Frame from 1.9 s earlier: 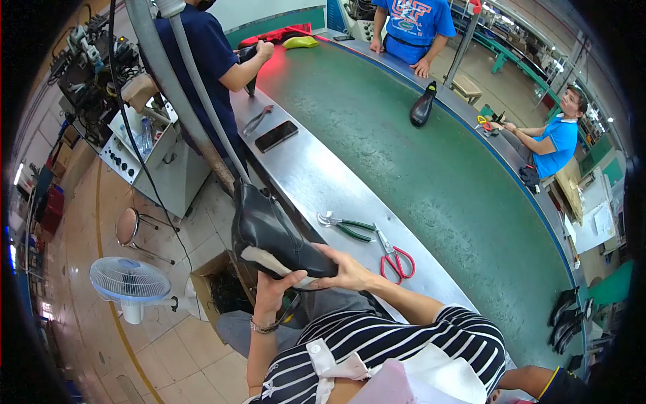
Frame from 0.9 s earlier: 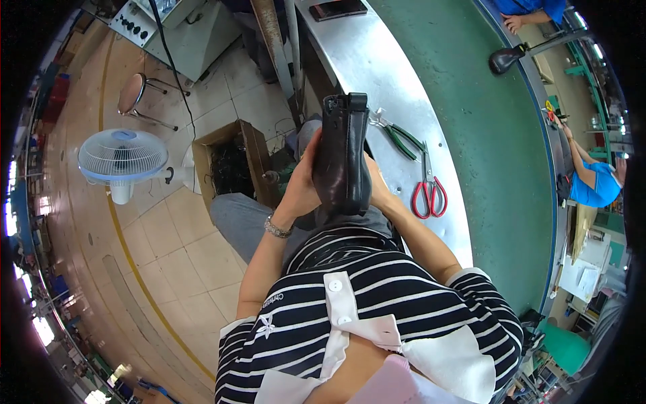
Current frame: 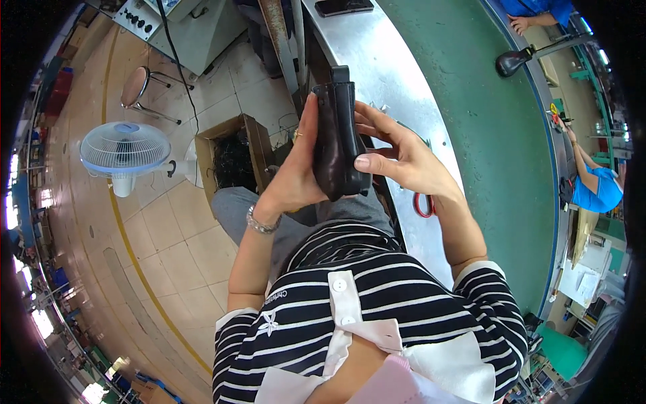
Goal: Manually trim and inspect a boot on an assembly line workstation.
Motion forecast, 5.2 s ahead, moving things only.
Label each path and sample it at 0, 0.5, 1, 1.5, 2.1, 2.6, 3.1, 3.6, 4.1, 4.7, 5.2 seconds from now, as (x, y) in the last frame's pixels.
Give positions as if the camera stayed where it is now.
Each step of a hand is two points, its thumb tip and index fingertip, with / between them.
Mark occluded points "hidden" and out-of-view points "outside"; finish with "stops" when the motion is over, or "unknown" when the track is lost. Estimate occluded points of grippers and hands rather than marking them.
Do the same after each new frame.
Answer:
black leather ankle boot: (337, 136) (345, 139) (345, 162) (345, 196) (395, 155) (369, 182) (374, 180) (363, 155) (324, 129) (301, 143) (290, 135)
left hand: (354, 193)/(313, 96) (349, 186)/(320, 99) (349, 204)/(318, 124) (348, 236)/(312, 173) (368, 210)/(322, 132) (349, 263)/(372, 230) (370, 268)/(406, 252) (368, 233)/(401, 222) (312, 96)/(304, 77) (252, 108)/(278, 93) (216, 129)/(246, 90)
right hand: (359, 160)/(359, 102) (357, 167)/(356, 108) (349, 215)/(370, 131) (350, 257)/(373, 166) (418, 157)/(413, 145) (412, 124)/(381, 124) (383, 93)/(359, 102) (364, 72)/(330, 81) (352, 155)/(336, 164) (350, 182)/(331, 186) (372, 175)/(337, 179)

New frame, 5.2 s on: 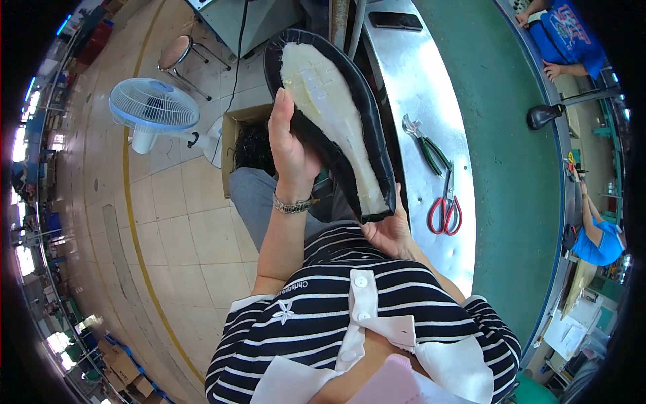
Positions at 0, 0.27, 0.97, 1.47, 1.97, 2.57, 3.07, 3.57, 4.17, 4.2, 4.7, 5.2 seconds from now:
black leather ankle boot: (333, 123) (344, 129) (363, 155) (363, 151) (383, 167) (390, 117) (395, 131) (406, 133) (408, 140) (407, 140) (398, 120) (320, 124)
left hand: (273, 94)/(306, 69) (281, 92)/(319, 75) (314, 98)/(352, 100) (312, 105)/(348, 107) (336, 198)/(346, 133) (369, 175)/(369, 121) (374, 180)/(380, 127) (400, 201)/(411, 96) (398, 193)/(414, 103) (398, 192)/(414, 104) (395, 184)/(369, 94) (330, 170)/(329, 128)
right hand: (397, 181)/(362, 180) (412, 176)/(358, 172) (349, 236)/(377, 176) (354, 219)/(371, 176) (408, 194)/(403, 154) (393, 184)/(422, 119) (406, 185)/(424, 132) (418, 150)/(423, 113) (409, 158)/(410, 115) (408, 159)/(410, 117) (400, 138)/(416, 96) (372, 205)/(365, 149)

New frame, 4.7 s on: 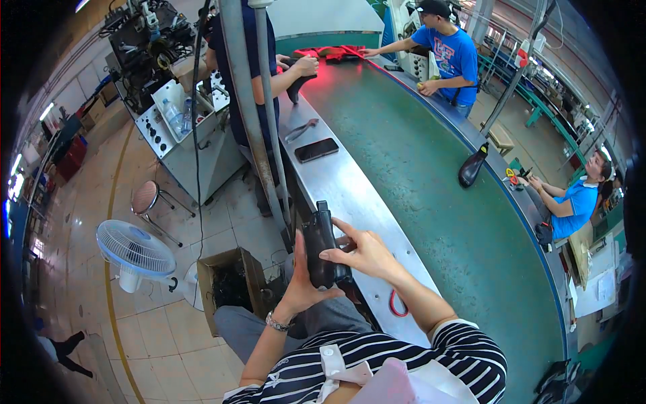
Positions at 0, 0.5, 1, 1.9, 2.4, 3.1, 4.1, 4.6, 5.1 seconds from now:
black leather ankle boot: (322, 247) (269, 266) (278, 268) (273, 252) (339, 237) (479, 272) stops
left hand: (342, 294)/(298, 234) (287, 299)/(279, 267) (269, 283)/(283, 267) (269, 279)/(281, 255) (332, 289)/(297, 251) (344, 310)/(341, 285) (353, 323)/(353, 308) stops
right hand: (326, 261)/(334, 222) (327, 316)/(310, 275) (325, 304)/(319, 275) (315, 316)/(310, 291) (369, 266)/(368, 254) (409, 242)/(410, 235) (315, 279)/(313, 275) (314, 278)/(313, 274) unknown

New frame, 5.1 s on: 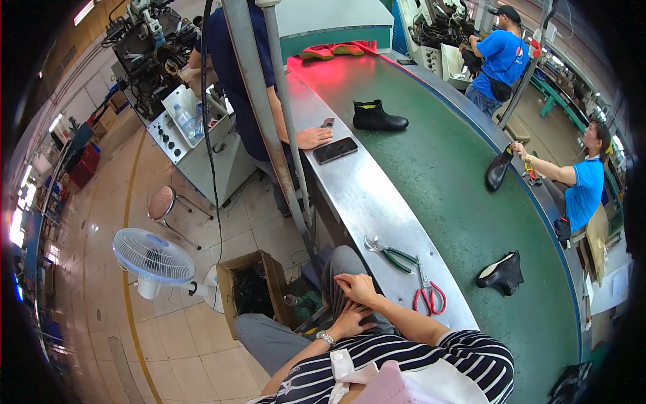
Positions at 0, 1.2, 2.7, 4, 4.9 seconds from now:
black leather ankle boot: (378, 117) (378, 117) (378, 117) (386, 123) (405, 157)
left hand: (375, 327)/(376, 311) (430, 367)/(444, 366) (438, 349)/(446, 351) (287, 336)/(269, 324) (302, 294)/(288, 279)

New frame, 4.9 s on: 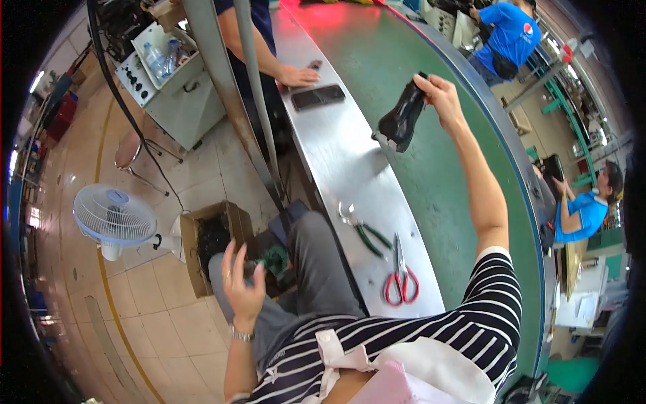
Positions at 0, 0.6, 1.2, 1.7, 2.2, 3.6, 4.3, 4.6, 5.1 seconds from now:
black leather ankle boot: (402, 116) (306, 351) (229, 319) (239, 315) (226, 314) (241, 305) (252, 307) (256, 303) (258, 303)
green-handled lasting pliers: (363, 229) (363, 229) (362, 216) (298, 260) (262, 272) (228, 259) (250, 252) (358, 217) (367, 231)
left hand: (260, 266)/(245, 248) (326, 307)/(297, 248) (225, 314)/(228, 302) (251, 286)/(251, 273) (231, 261)/(228, 251) (233, 269)/(230, 261) (226, 267)/(216, 251) (225, 261)/(224, 243) (227, 261)/(230, 245)
right hand: (416, 77)/(419, 92) (328, 222)/(319, 227) (365, 225)/(373, 209) (300, 265)/(294, 241) (257, 277)/(258, 255) (257, 266)/(223, 237) (267, 261)/(249, 228) (356, 228)/(370, 201) (409, 281)/(421, 274)

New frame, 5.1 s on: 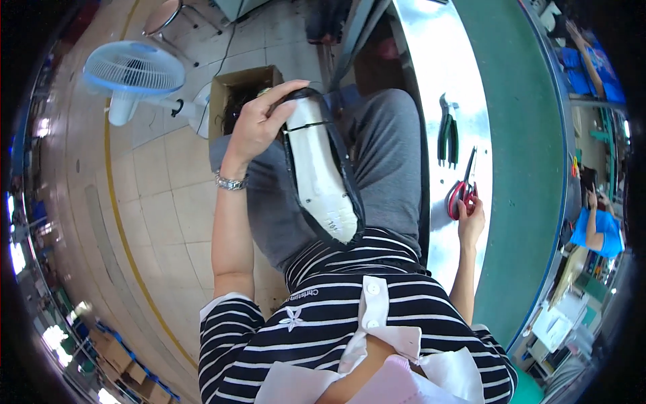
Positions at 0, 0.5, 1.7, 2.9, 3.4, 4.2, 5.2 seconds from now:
black leather ankle boot: (321, 169) (333, 163) (328, 163) (319, 167) (344, 130) (334, 107) (339, 109)
green-handled lasting pliers: (447, 129) (447, 129) (447, 129) (447, 129) (444, 118) (411, 127) (408, 105)
red-handled scissors: (465, 190) (368, 213) (354, 195) (471, 178) (494, 180) stops
left hand: (293, 105)/(302, 86) (308, 167)/(285, 147) (301, 171)/(294, 160) (190, 119)/(177, 107) (394, 125)/(385, 96) (374, 67)/(361, 69) (376, 131)/(371, 63)
right hand: (462, 200)/(473, 198) (407, 242)/(377, 221) (348, 190)/(361, 219) (466, 160)/(476, 149) (436, 119)/(448, 109) (419, 118)/(400, 100) (409, 118)/(400, 89)

